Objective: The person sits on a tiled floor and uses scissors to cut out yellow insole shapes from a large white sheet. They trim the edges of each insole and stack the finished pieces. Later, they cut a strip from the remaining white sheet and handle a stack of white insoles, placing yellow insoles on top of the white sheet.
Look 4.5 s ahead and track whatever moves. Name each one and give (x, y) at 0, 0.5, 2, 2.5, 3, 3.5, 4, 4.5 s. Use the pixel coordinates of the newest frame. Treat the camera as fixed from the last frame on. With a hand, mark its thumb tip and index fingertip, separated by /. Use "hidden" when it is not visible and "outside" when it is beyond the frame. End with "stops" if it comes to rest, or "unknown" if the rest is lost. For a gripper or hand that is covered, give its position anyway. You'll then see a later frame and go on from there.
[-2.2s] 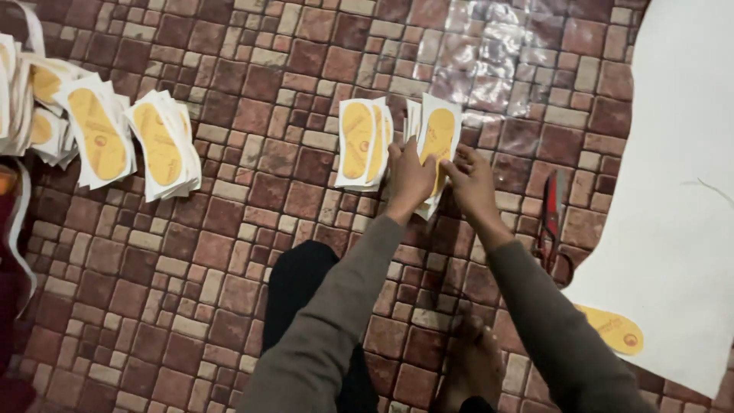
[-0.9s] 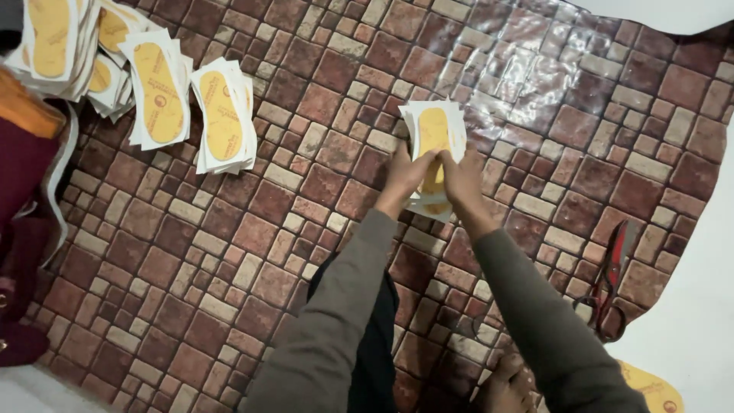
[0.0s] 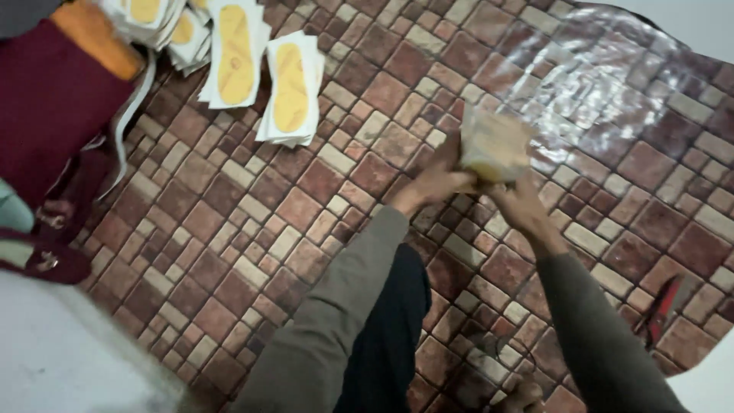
thick stack of yellow insoles on white backing: (495, 147) (341, 95) (404, 180) stops
red scissors: (662, 312) (662, 312) (665, 334) outside outside outside outside outside
large white sheet: (709, 384) (709, 384) (709, 384) (709, 384) (709, 384) (709, 384) (709, 384) (711, 404)
left hand: (497, 178)/(486, 129) (351, 93)/(327, 96) (642, 367)/(641, 323) outside outside outside outside outside
right hand: (474, 180)/(476, 152) (331, 102)/(347, 97) (635, 394)/(665, 376) outside outside outside outside outside

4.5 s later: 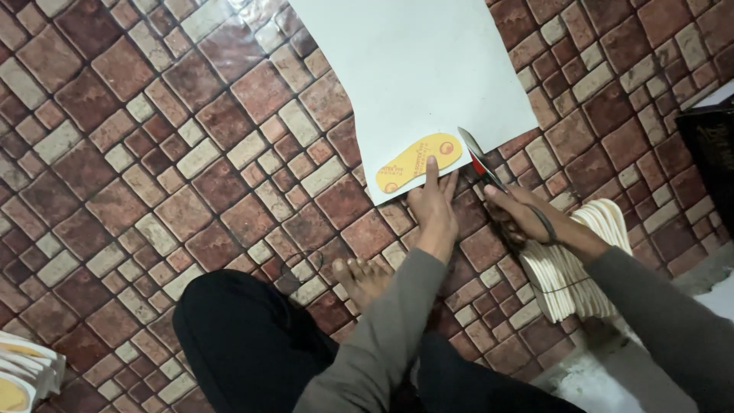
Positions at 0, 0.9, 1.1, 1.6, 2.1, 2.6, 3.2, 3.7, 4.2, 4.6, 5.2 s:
red scissors: (487, 174) (476, 147) (472, 139) (464, 131) (440, 122) (441, 120) (424, 126) (401, 135) (373, 164) (362, 199) (335, 228)
single yellow insole: (419, 162) (411, 164) (408, 165) (405, 166) (404, 167) (409, 172) (411, 174) (408, 178) (392, 189) (380, 198) (370, 204)
large white sheet: (419, 69) (407, 72) (412, 71) (405, 75) (410, 78) (419, 83) (431, 81) (428, 77) (417, 64) (408, 52) (403, 39)
left hand: (430, 154)/(430, 166) (422, 163)/(411, 152) (418, 165)/(410, 154) (412, 166)/(407, 153) (411, 168)/(406, 155) (416, 173)/(409, 160) (417, 174)/(415, 162) (412, 178)/(411, 166) (364, 180)/(367, 173) (355, 184)/(360, 181) (349, 187)/(353, 182)
right hand: (485, 186)/(501, 213) (484, 164)/(478, 171) (479, 162)/(508, 164) (477, 156)/(476, 154) (466, 155)/(487, 149) (474, 159)/(486, 131) (460, 152)/(469, 136) (429, 161)/(440, 152) (397, 192)/(408, 183) (381, 194)/(413, 197) (359, 210)/(393, 217)

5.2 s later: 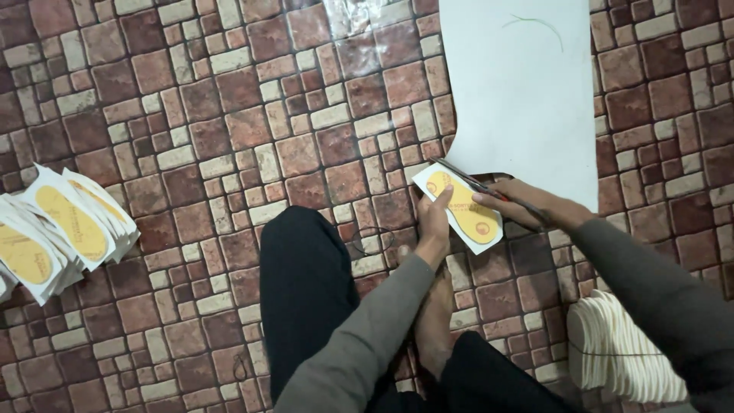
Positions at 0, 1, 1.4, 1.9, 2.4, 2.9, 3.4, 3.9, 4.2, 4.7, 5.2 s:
red scissors: (487, 189) (344, 140) (192, 176) (190, 172) (378, 117) (550, 172) (593, 194) (664, 235) (660, 256) (658, 268) (671, 255)
single yellow insole: (461, 206) (322, 146) (181, 181) (149, 204) (150, 210) stops
left hand: (459, 181)/(458, 181) (327, 161)/(321, 155) (186, 185)/(179, 186) (184, 198)/(155, 208) (378, 134)/(374, 122) (484, 198)/(494, 173) (546, 200)/(546, 175) (594, 220)/(603, 206) (596, 208)/(605, 196) (588, 212)/(596, 205) (580, 211)/(589, 200)
right hand: (470, 199)/(490, 220) (318, 173)/(332, 167) (180, 205)/(195, 186) (182, 190)/(186, 170) (391, 141)/(380, 123) (531, 186)/(552, 176) (566, 203)/(578, 190) (649, 240)/(646, 235) (648, 260)/(638, 275) (649, 272)/(652, 292) (657, 256)/(649, 268)

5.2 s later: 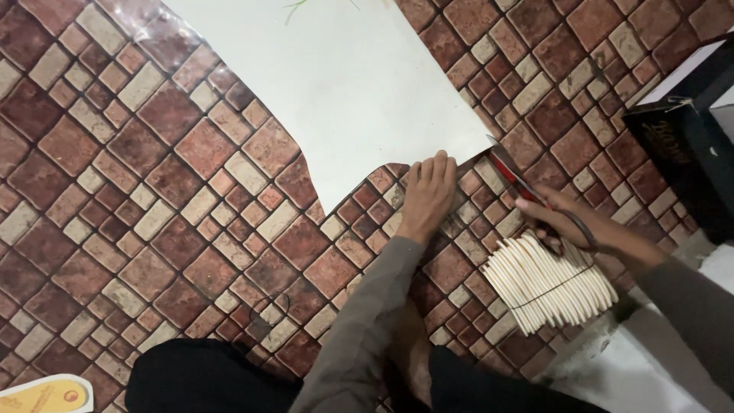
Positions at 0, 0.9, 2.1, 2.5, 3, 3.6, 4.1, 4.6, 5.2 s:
red scissors: (530, 195) (508, 174) (475, 135) (457, 105) (433, 70) (403, 25) outside outside outside
left hand: (445, 176)/(448, 162) (450, 174)/(455, 154) (450, 176)/(453, 167) (453, 172)/(456, 165) (446, 172)/(452, 164) (450, 162)/(457, 155) outside outside outside
right hand: (516, 204)/(519, 216) (485, 178)/(481, 157) (442, 130)/(461, 161) (427, 105)/(446, 128) (413, 68)/(428, 98) (371, 20)/(389, 50) outside outside outside

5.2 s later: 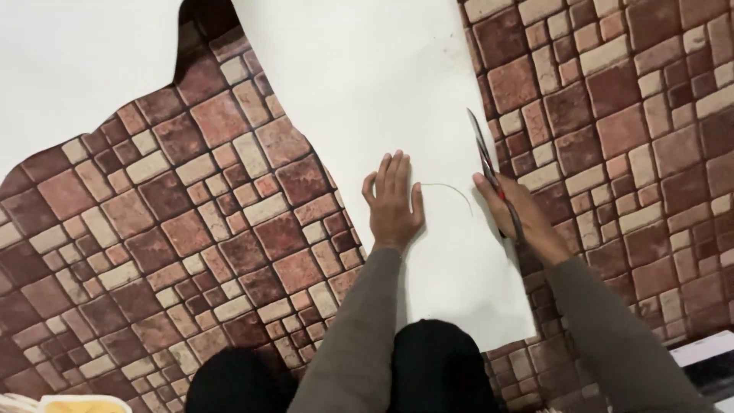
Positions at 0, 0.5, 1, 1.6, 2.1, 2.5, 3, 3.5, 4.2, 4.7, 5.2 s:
red scissors: (494, 181) (488, 156) (482, 136) (469, 98) (462, 66) (454, 45) (443, 2) outside outside outside outside
thin white strip: (522, 293) (522, 293) (522, 293) (522, 293) (522, 293) (522, 293) (522, 293) (522, 293) (522, 293) outside outside
left hand: (417, 185)/(408, 157) (415, 184)/(409, 156) (408, 164)/(402, 140) (383, 67)/(368, 35) (383, 66)/(366, 36) (383, 67)/(366, 36) (382, 67)/(364, 37) (382, 66)/(363, 35) (380, 61)/(360, 28) stops
right hand: (477, 176)/(480, 199) (469, 147)/(472, 171) (460, 125)/(469, 153) (446, 106)/(467, 132) (430, 67)/(461, 90) (424, 47)/(454, 75) outside/(442, 38) outside/(432, 16) outside outside outside

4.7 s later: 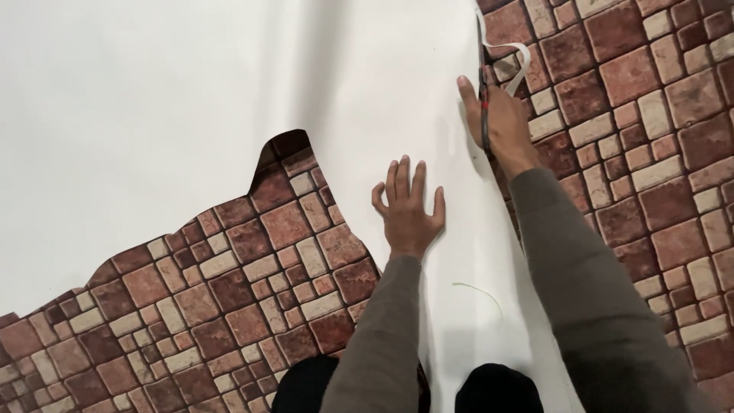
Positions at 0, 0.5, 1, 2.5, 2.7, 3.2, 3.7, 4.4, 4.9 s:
red scissors: (484, 92) (498, 75) (522, 153) (512, 270) (509, 271) (508, 327) (532, 397) (639, 392) outside
thin white strip: (522, 63) (507, 39) (501, 95) hidden hidden hidden hidden hidden hidden
left hand: (439, 189)/(422, 164) (440, 188)/(423, 164) (441, 189)/(426, 165) (435, 214)/(436, 202) (475, 297)/(470, 281) (353, 367)/(353, 363) (341, 378)/(337, 373) (340, 372)/(338, 367) outside
right hand: (460, 79)/(473, 109) (479, 58)/(483, 102) (510, 165)/(526, 157) (500, 273)/(521, 261) (498, 274)/(519, 264) (508, 344)/(527, 331) (507, 405)/(545, 384) (620, 407)/(645, 393) outside

